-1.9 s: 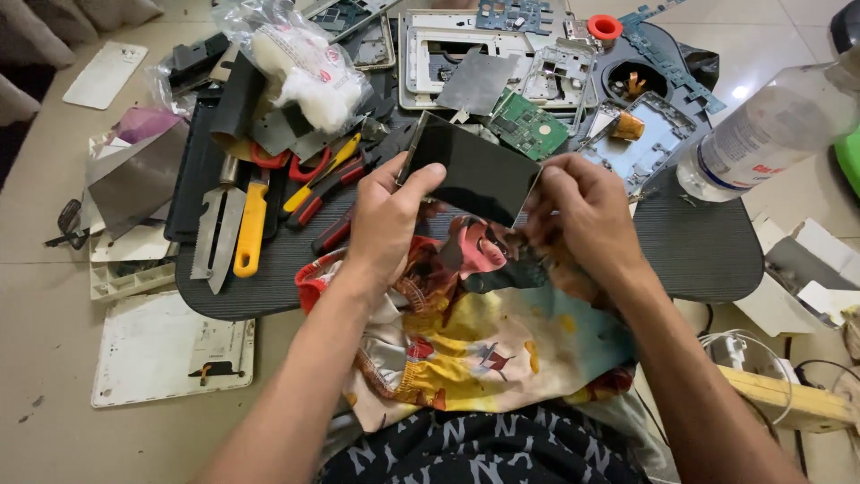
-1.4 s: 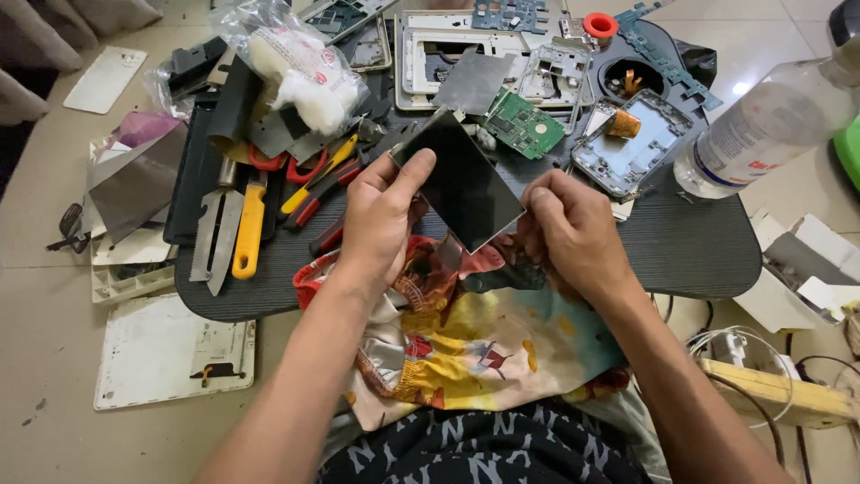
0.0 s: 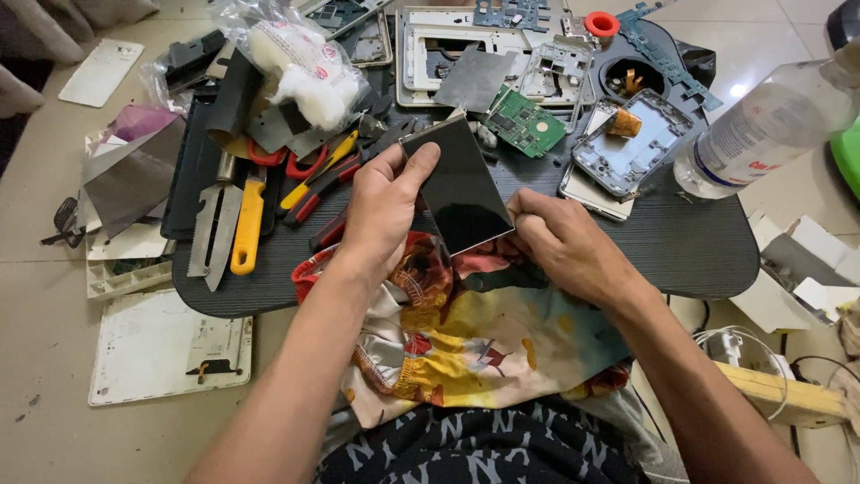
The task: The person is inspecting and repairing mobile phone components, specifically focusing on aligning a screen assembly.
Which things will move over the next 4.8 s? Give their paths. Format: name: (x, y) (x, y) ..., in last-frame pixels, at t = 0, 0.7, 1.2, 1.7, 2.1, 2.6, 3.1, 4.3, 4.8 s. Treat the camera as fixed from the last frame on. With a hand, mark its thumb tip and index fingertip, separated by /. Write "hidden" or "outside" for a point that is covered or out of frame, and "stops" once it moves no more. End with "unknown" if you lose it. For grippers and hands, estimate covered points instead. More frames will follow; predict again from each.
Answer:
black phone screen panel: (457, 186) (457, 188) (457, 189) (453, 190) (451, 176) (461, 174) (501, 209) (491, 207) (490, 208)
left hand: (432, 148)/(438, 148) (436, 150)/(438, 153) (435, 149)/(438, 152) (434, 149)/(436, 160) (436, 131)/(439, 143) (464, 130)/(451, 152) (509, 171)/(478, 183) (428, 146)/(437, 153) (431, 149)/(444, 162)
right hand: (526, 221)/(516, 238) (520, 223)/(513, 236) (518, 223)/(513, 237) (506, 223)/(513, 238) (500, 216)/(512, 228) (525, 198)/(500, 213) (534, 149)/(531, 172) (506, 160)/(497, 166) (502, 158)/(495, 159)

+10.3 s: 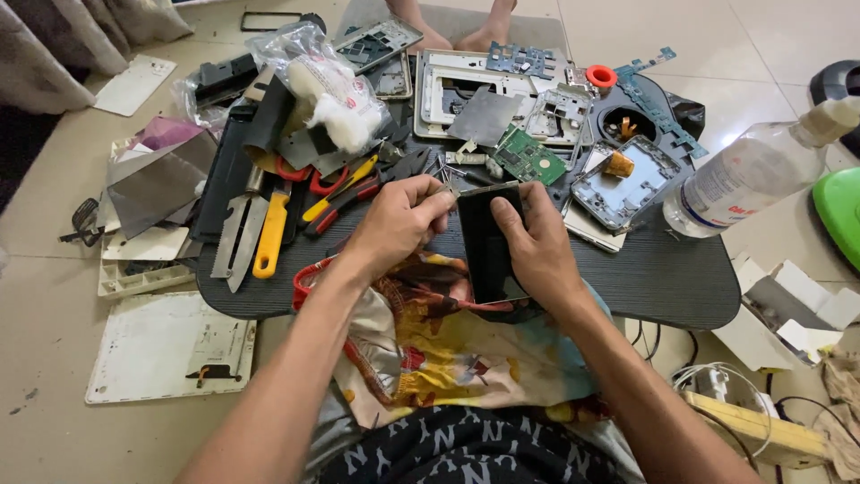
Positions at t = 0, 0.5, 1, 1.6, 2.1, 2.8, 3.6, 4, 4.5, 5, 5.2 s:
small razor blade: (451, 196) (450, 198) (451, 202) (455, 205) (457, 208) (464, 214) stops
left hand: (447, 198)/(451, 217) (446, 204)/(447, 221) (448, 208)/(451, 223) (449, 212)/(453, 227) (452, 217)/(457, 228) (460, 224)/(461, 238) (463, 218)/(466, 234) (460, 210)/(463, 223) (457, 209)/(463, 222) (466, 206)/(470, 221) (463, 205)/(467, 213)
right hand: (498, 202)/(498, 206) (499, 203)/(499, 206) (499, 203)/(497, 208) (502, 201)/(500, 205) (508, 200)/(503, 205) (509, 197)/(505, 202) (516, 191)/(513, 197) stops

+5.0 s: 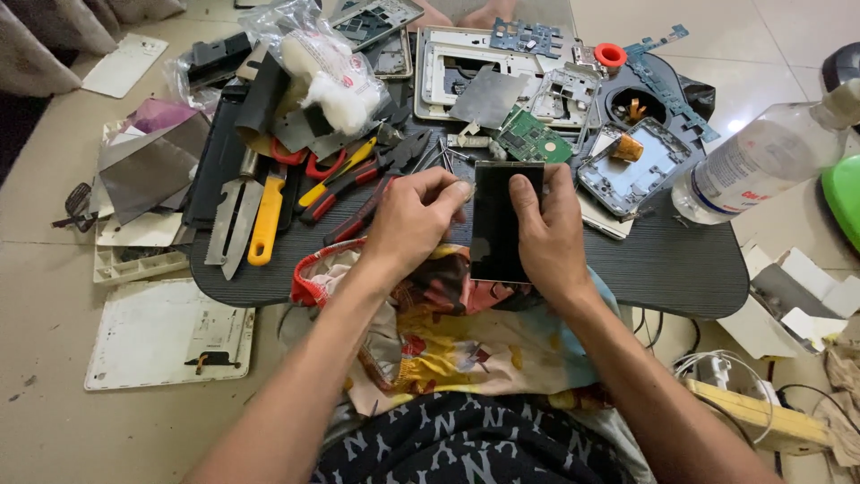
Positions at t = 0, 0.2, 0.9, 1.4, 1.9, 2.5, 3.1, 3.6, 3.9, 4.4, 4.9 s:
left hand: (466, 192)/(471, 207) (464, 191)/(468, 200) (461, 189)/(465, 198) (461, 186)/(463, 200) (461, 186)/(463, 202) (460, 186)/(462, 203) (472, 192)/(467, 219) (479, 205)/(476, 226) (480, 207)/(478, 226) (467, 195)/(468, 218) (467, 189)/(464, 211)
right hand: (515, 176)/(518, 182) (515, 178)/(519, 184) (500, 185)/(513, 191) (498, 189)/(509, 196) (496, 193)/(506, 202) (496, 192)/(500, 197) (515, 185)/(514, 191) (521, 181)/(517, 188) (526, 178)/(522, 188) (501, 184)/(514, 180) (491, 193)/(501, 190)

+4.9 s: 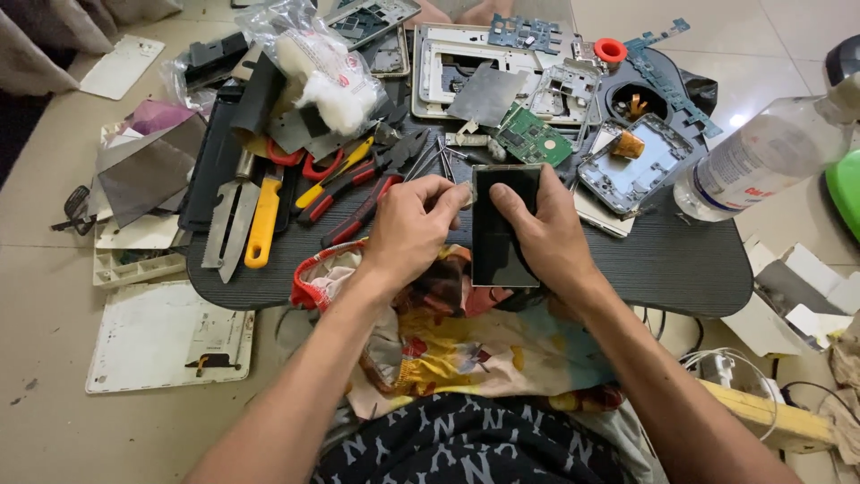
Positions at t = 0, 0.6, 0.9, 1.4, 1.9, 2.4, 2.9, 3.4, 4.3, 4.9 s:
black phone screen panel: (507, 226) (508, 230) (510, 233) (509, 232) (512, 233) (500, 229) (497, 233) (496, 239) (491, 246) (499, 247)
small razor blade: (466, 192) (464, 192) (463, 192) (462, 192) (441, 171) (452, 169) (451, 173) stops
left hand: (467, 188)/(465, 211) (459, 188)/(463, 207) (462, 188)/(462, 210) (462, 187)/(461, 210) (439, 171)/(448, 197) (453, 181)/(458, 187) (464, 184)/(464, 179) (461, 194)/(464, 182) (447, 188)/(452, 187) (451, 191)/(451, 186)
right hand: (492, 192)/(502, 189) (487, 198)/(501, 199) (487, 199)/(501, 199) (490, 203)/(500, 201) (494, 202)/(506, 203) (475, 197)/(498, 199) (453, 173)/(491, 167) (467, 176)/(492, 160) (477, 176)/(510, 126) (462, 197)/(479, 203)

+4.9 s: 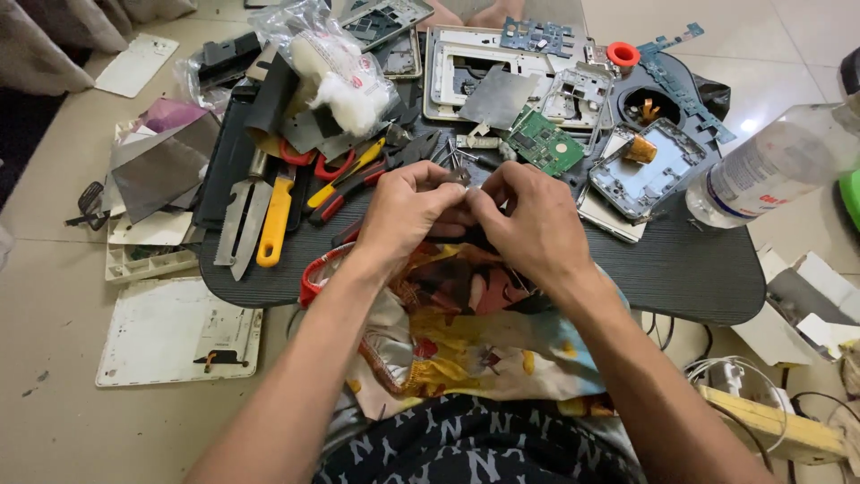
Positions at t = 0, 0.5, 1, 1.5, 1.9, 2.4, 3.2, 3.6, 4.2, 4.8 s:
black phone screen panel: (508, 247) (519, 244) (518, 242) (505, 242) (499, 238) (503, 244) (504, 233) (505, 229) (498, 232) (499, 237)
clear plastic film: hidden hidden hidden (485, 203) (494, 206) (510, 204) (535, 201) (543, 200) hidden hidden
right hand: (472, 196)/(489, 202) (479, 193)/(479, 210) (479, 194)/(492, 212) (501, 205)/(505, 218) (510, 213)/(507, 227) (534, 210)/(520, 230) (537, 190)/(537, 190) (557, 175)/(552, 181) (525, 192)/(511, 204) (528, 189)/(530, 181)

